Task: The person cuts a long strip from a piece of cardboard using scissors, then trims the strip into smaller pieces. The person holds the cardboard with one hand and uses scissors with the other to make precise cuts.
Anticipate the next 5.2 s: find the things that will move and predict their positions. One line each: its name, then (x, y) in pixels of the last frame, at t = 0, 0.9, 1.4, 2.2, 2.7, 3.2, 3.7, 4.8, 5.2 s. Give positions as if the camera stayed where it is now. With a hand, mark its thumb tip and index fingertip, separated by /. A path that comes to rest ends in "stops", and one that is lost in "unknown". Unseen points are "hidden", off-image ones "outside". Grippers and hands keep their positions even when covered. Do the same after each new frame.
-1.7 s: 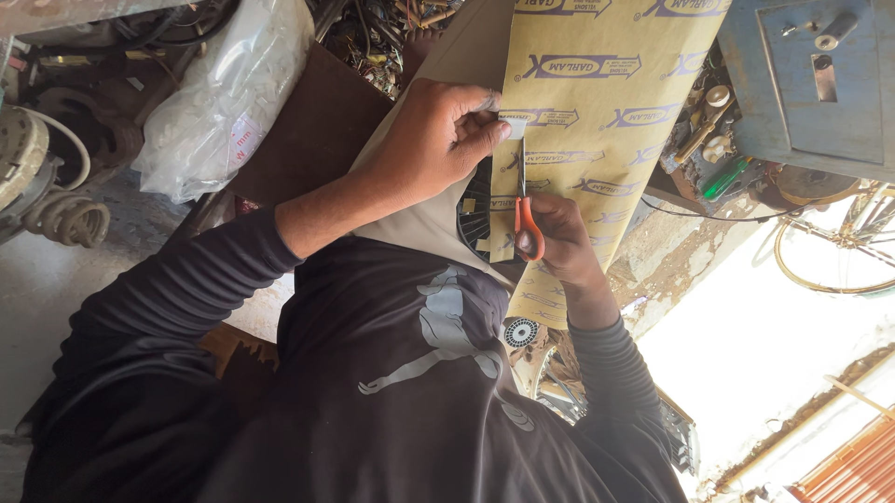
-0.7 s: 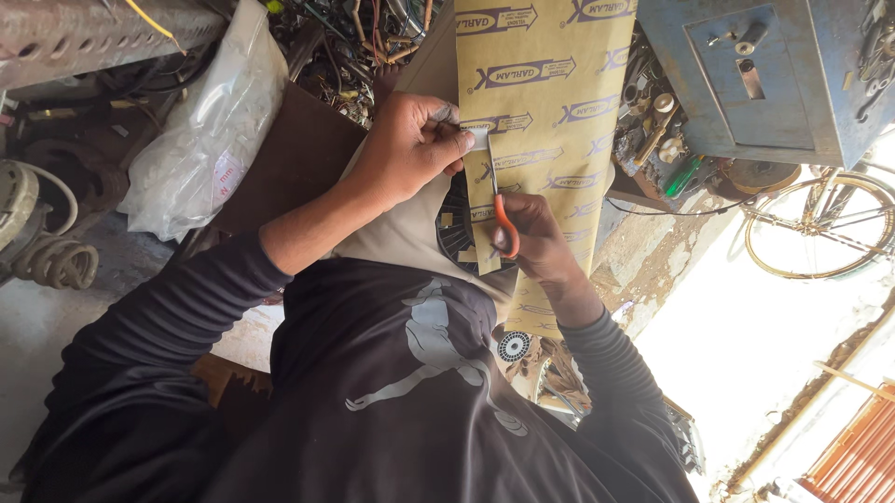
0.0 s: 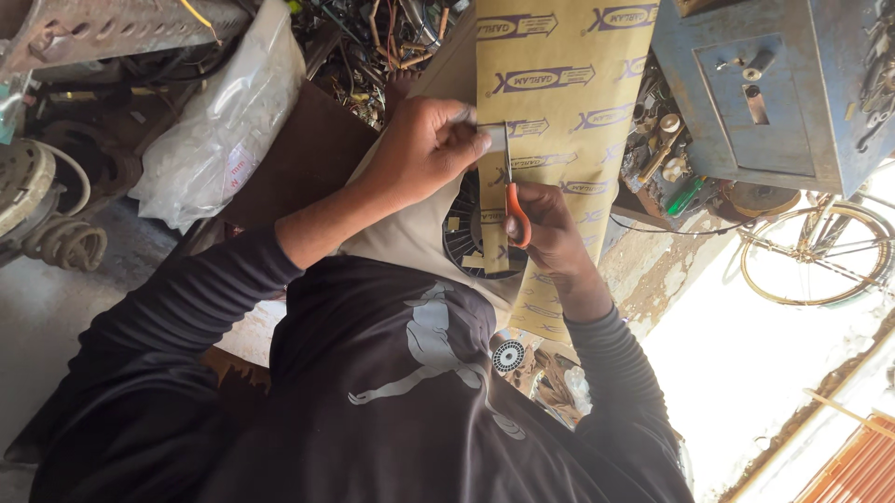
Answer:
orange-handled scissors: (512, 193) (508, 187) (509, 189) (513, 160) (512, 149) (512, 150) (509, 149) (502, 138) (505, 131)
large yellow printed cardboard sheet: (559, 126) (559, 101) (560, 115) (550, 95) (542, 77) (554, 68) (554, 60) (558, 74) (557, 72)
long narrow yellow cardboard strip: (492, 210) (486, 191) (494, 203) (499, 198) (495, 185) (491, 170) (488, 164) (482, 178) (485, 178)
small white paper template piece: (494, 137) (489, 94) (492, 106) (487, 102) (484, 98) (488, 60) (486, 55) (483, 66) (485, 72)
left hand: (489, 141)/(486, 137) (485, 93)/(483, 87) (486, 104)/(482, 105) (483, 103)/(480, 102) (481, 98)/(480, 96) (479, 63)/(476, 58) (474, 57)/(477, 44) (476, 64)/(476, 64) (477, 70)/(469, 74)
right hand: (506, 223)/(496, 206) (505, 219)/(499, 205) (503, 216)/(488, 202) (511, 191)/(499, 181) (511, 175)/(503, 163) (509, 181)/(504, 180) (502, 180)/(504, 177) (492, 167)/(482, 154) (495, 159)/(484, 146)

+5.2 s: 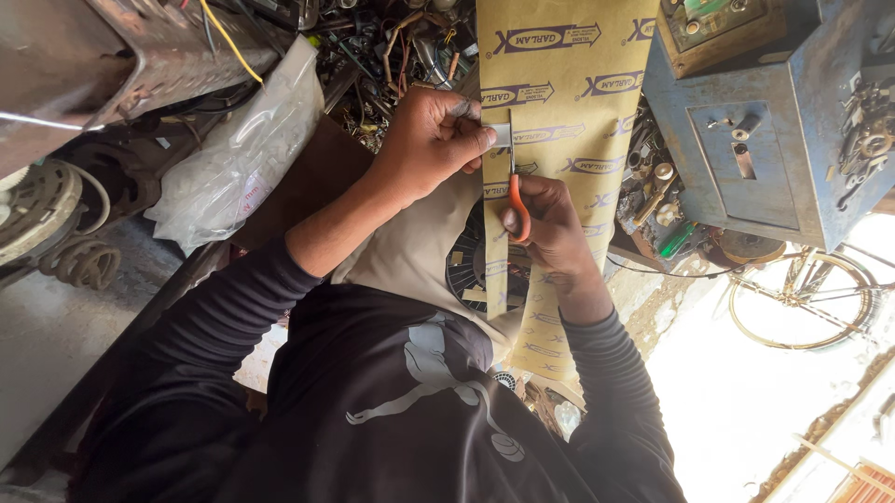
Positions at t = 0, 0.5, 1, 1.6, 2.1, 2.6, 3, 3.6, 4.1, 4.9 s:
orange-handled scissors: (515, 187) (527, 177) (517, 184) (526, 191) (519, 171) (513, 148) (515, 143) (521, 133) (513, 135) (508, 125)
large yellow printed cardboard sheet: (566, 140) (585, 116) (578, 102) (586, 109) (564, 116) (564, 111) (569, 112) (564, 87) (556, 64) (549, 61)
long narrow yellow cardboard strip: (495, 231) (506, 209) (498, 199) (503, 203) (500, 208) (498, 205) (499, 205) (503, 191) (496, 176) (494, 180)
small white paper template piece: (499, 136) (510, 87) (504, 60) (510, 73) (492, 74) (492, 78) (498, 80) (500, 65) (483, 40) (472, 35)
left hand: (493, 133)/(484, 136) (505, 88)/(502, 89) (496, 60)/(490, 56) (502, 73)/(501, 59) (485, 71)/(487, 71) (486, 77)/(483, 79) (493, 82)/(484, 87) (493, 68)/(486, 73) (476, 44)/(479, 30) (467, 38)/(464, 43)
right hand: (505, 213)/(494, 199) (519, 211)/(514, 196) (500, 222)/(499, 187) (506, 229)/(508, 201) (521, 199)/(516, 197) (507, 176)/(493, 164) (505, 176)/(497, 166) (509, 167)/(506, 157) (500, 171)/(494, 155) (501, 162)/(497, 151)

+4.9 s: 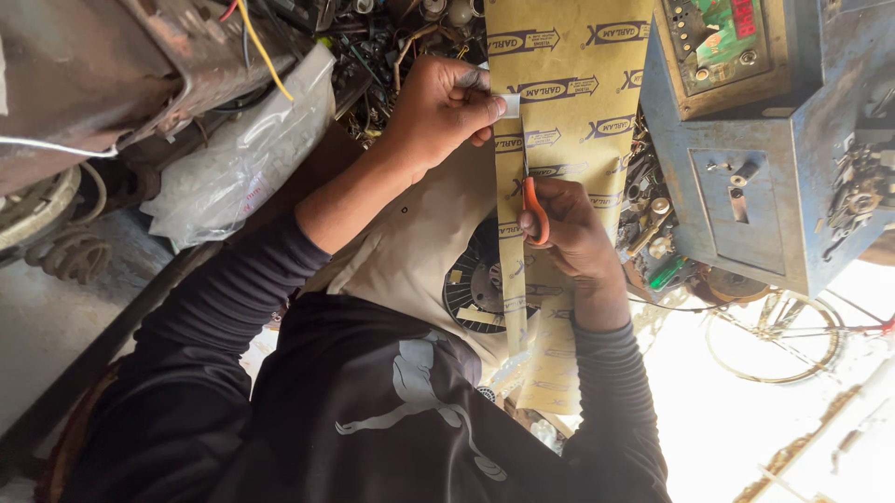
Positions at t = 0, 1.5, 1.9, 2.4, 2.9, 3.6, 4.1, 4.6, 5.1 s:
orange-handled scissors: (530, 189) (529, 173) (532, 173) (530, 171) (530, 166) (523, 160) (527, 154) stops
large yellow printed cardboard sheet: (576, 140) (572, 127) (571, 122) (567, 115) (567, 124) (570, 103) (575, 100) stops
long narrow yellow cardboard strip: (510, 238) (511, 219) (512, 217) (510, 212) (514, 221) (508, 219) (513, 225) (517, 224) (519, 218)
small white paper template piece: (509, 105) (503, 89) (502, 86) (499, 82) (498, 85) (492, 103) (488, 88) (490, 88) (494, 83)
left hand: (504, 106)/(500, 110) (497, 92)/(495, 91) (495, 88)/(494, 84) (492, 84)/(492, 82) (491, 87)/(495, 85) (485, 109)/(488, 107) (479, 88)/(483, 86) (482, 91)/(485, 82) (486, 88)/(491, 84)
right hand: (519, 222)/(516, 210) (519, 206)/(517, 195) (522, 207)/(521, 196) (523, 206)/(522, 195) (527, 196)/(523, 190) (515, 190)/(505, 169) (523, 190)/(511, 159) (530, 195)/(521, 160) (529, 193)/(514, 162)

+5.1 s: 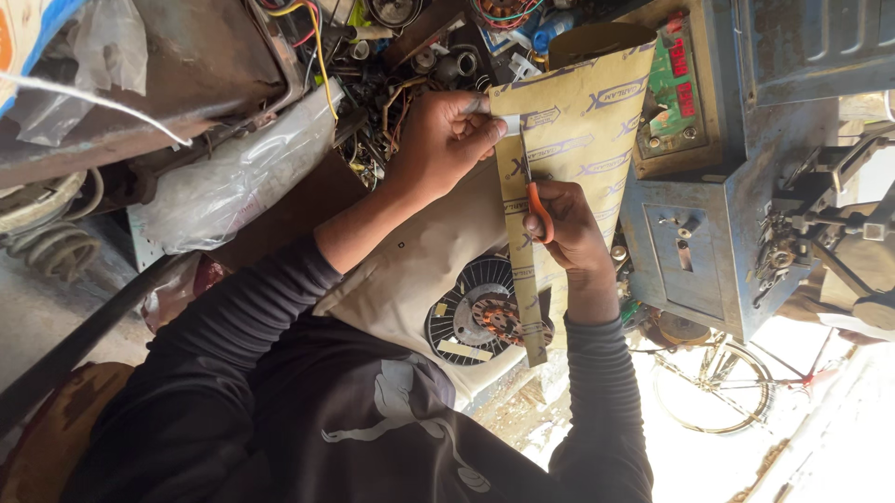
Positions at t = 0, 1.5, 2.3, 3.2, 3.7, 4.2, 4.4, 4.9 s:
orange-handled scissors: (533, 193) (517, 182) (522, 179) (524, 176) (529, 165) (529, 157) (526, 158) (717, 274)
large yellow printed cardboard sheet: (580, 147) (567, 145) (570, 143) (571, 140) (575, 139) (581, 132) (575, 131) (566, 182)
long narrow yellow cardboard strip: (520, 245) (505, 223) (508, 221) (505, 219) (507, 212) (511, 207) (503, 206) (487, 209)
small white paper template piece: (510, 126) (497, 118) (498, 116) (498, 114) (501, 117) (506, 117) (499, 117) (480, 93)
left hand: (504, 128)/(507, 126) (491, 117)/(490, 102) (493, 115)/(491, 107) (492, 115)/(491, 117) (494, 116)/(495, 120) (500, 116)/(500, 119) (493, 118)/(493, 117) (472, 105)/(471, 95)
right hand: (528, 225)/(514, 196) (518, 214)/(511, 192) (516, 213)/(509, 193) (512, 207)/(510, 193) (516, 195)/(508, 181) (523, 188)/(511, 164) (517, 189)/(506, 170) (653, 274)/(667, 260)

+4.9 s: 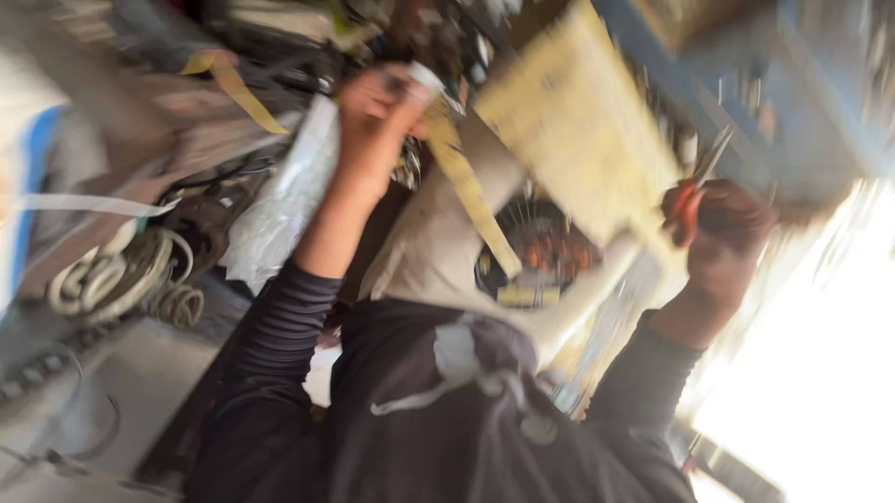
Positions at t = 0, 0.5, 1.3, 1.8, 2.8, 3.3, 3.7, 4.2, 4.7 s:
orange-handled scissors: (694, 193) (658, 265) (617, 313) stops
large yellow printed cardboard sheet: (576, 126) (576, 126) (679, 216) (428, 8) (851, 154) stops
long narrow yellow cardboard strip: (468, 189) (463, 208) (512, 311) (472, 256) (530, 187) (649, 335) (639, 341) (622, 329) (605, 323)
small white paper template piece: (425, 78) (439, 95) (498, 163) (489, 114) (529, 237) (540, 269) (538, 251) (584, 318) (556, 277)
left hand: (420, 92)/(419, 83) (410, 8)/(447, 15) (471, 198)/(517, 199) (486, 127)/(483, 109) (575, 186)/(576, 156) (533, 266)/(546, 248) (533, 251)/(540, 231) (563, 320)/(583, 325) (551, 278)/(568, 265)
right hand: (669, 210)/(682, 189) (594, 276)/(603, 276) (713, 253)/(771, 226) outside (532, 278)/(517, 268) (633, 310)/(633, 298) (609, 312)/(603, 295) (627, 339)/(636, 315) (596, 310)/(593, 304)

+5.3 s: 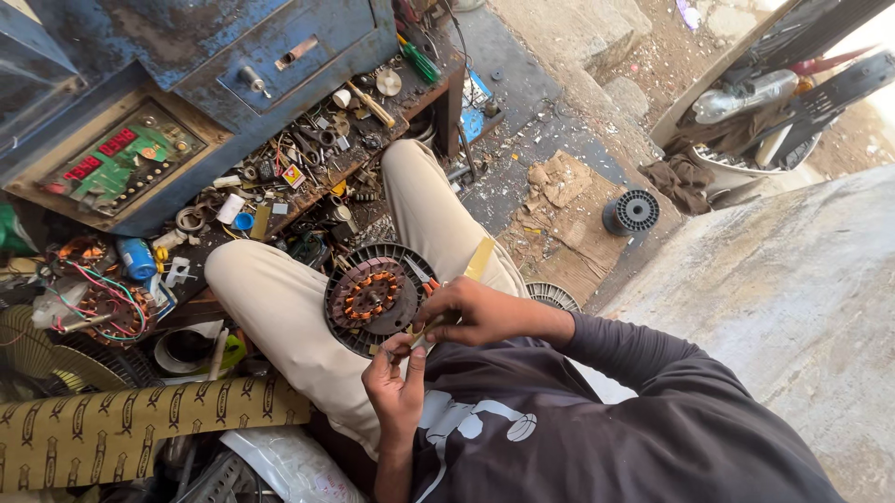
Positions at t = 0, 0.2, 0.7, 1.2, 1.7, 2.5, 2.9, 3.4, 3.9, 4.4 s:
orange-handled scissors: (427, 281) (427, 281) (427, 281) (427, 281) (427, 281) (427, 281) (427, 281) (427, 281) (427, 284) (467, 272)
long narrow yellow cardboard strip: (461, 284) (461, 284) (466, 286) (469, 287) (470, 299) (447, 281) (435, 277) (415, 293) (386, 298) (364, 315)
small white paper template piece: (418, 342) (417, 341) (418, 347) (420, 348) (419, 343) (419, 336) (416, 338) (394, 345) (371, 355) (351, 368)
left hand: (422, 349)/(413, 337) (416, 349)/(409, 337) (421, 353)/(412, 339) (413, 348)/(410, 339) (417, 347)/(403, 337) (414, 346)/(398, 336) (411, 345)/(394, 330) (396, 347)/(368, 350) (371, 357)/(342, 377) (350, 374)/(320, 393)
right hand: (429, 340)/(419, 326) (430, 353)/(420, 330) (421, 342)/(420, 330) (419, 344)/(421, 332) (434, 361)/(408, 338) (419, 352)/(409, 325) (420, 350)/(404, 331) (425, 323)/(415, 285) (430, 297)/(427, 275) (489, 285)/(475, 283)

